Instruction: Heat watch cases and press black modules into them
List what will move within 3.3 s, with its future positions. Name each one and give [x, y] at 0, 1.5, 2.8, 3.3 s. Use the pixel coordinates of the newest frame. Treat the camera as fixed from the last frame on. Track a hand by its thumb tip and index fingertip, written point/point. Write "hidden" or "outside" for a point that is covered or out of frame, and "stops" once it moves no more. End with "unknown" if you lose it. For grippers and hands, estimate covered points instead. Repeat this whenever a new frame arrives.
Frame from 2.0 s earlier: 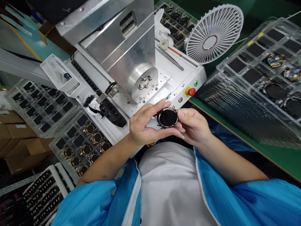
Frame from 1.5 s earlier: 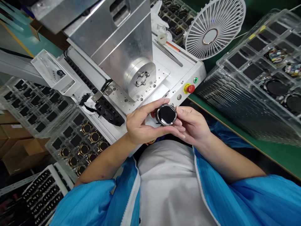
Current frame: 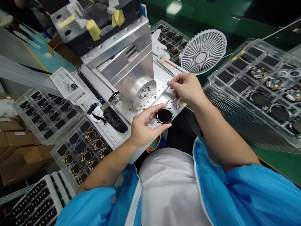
watch case with black module: [164, 116] [162, 115] [171, 118] [167, 115]
left hand: [172, 129]/[165, 104] [171, 126]/[163, 102] [169, 124]/[164, 105] [169, 117]/[172, 107]
right hand: [164, 83]/[172, 86] [167, 113]/[168, 119] [170, 116]/[166, 113] [167, 113]/[163, 111]

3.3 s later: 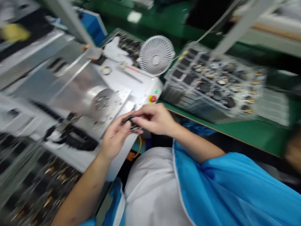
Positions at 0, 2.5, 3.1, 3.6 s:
watch case with black module: [132, 122] [176, 120] [175, 120] [177, 122]
round black pad: hidden hidden outside [291, 116]
left hand: [132, 124]/[136, 113] [186, 124]/[175, 115] [185, 123]/[174, 115] [186, 120]/[179, 116]

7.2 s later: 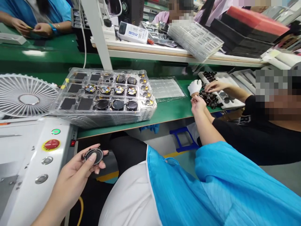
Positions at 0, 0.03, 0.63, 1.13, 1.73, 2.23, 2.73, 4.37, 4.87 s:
black binder clip: [196, 97] [192, 100] [128, 136] [105, 153] [106, 153] [105, 153] [105, 153] [92, 173] [87, 168]
left hand: [100, 153]/[99, 146] [100, 153]/[100, 146] [100, 157]/[104, 149] [102, 159]/[105, 148] [103, 158]/[104, 147] [103, 157]/[103, 148] [102, 157]/[103, 147] [97, 160]/[99, 162] [100, 159]/[102, 150]
right hand: [198, 89]/[196, 89] [195, 90]/[193, 91] [134, 137]/[130, 132] [111, 151]/[116, 140] [106, 151]/[118, 135] stops

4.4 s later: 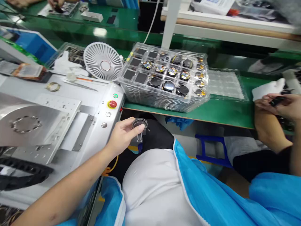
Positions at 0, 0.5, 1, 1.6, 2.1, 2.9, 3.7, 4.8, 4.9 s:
watch case with black module: [140, 125] [139, 125] [142, 128] [143, 129] [142, 129] [147, 124] [149, 127] [148, 125] [148, 124]
black binder clip: [139, 134] [132, 129] [134, 131] [135, 132] [135, 132] [139, 127] [141, 130] [141, 128] [141, 126]
black binder clip: hidden [231, 87] [150, 115] [148, 126] [147, 126] [155, 121] [157, 123] [156, 121] [155, 120]
left hand: [146, 126]/[143, 128] [143, 126]/[144, 120] [143, 129]/[143, 118] [144, 130]/[141, 114] [143, 130]/[141, 114] [135, 132]/[136, 133] [135, 136]/[136, 140] [136, 136]/[136, 138] [138, 133]/[137, 132]

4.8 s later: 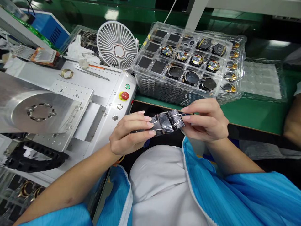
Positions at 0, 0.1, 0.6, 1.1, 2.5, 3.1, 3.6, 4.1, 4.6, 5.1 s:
watch case with black module: [166, 122] [165, 122] [180, 36] [154, 44] [145, 57] stops
black binder clip: [156, 126] [156, 123] [171, 33] [145, 44] [141, 65] stops
black binder clip: [176, 119] [174, 118] [190, 36] [162, 42] [150, 49] stops
empty watch case ring: [175, 72] [175, 72] [175, 72] [175, 72] [176, 71] [175, 59] [180, 64] hidden hidden hidden
left hand: [152, 134]/[152, 137] [153, 130]/[154, 130] [154, 121]/[153, 117] [158, 127]/[157, 124] [157, 131]/[157, 128] [157, 132]/[157, 129] [161, 123]/[160, 121] unknown
right hand: [180, 117]/[180, 123] [174, 120]/[174, 121] [183, 50]/[188, 40] [158, 51]/[160, 42] [172, 80]/[174, 71] [168, 65]/[167, 63] [178, 69]/[186, 66] [91, 195]/[86, 220] unknown

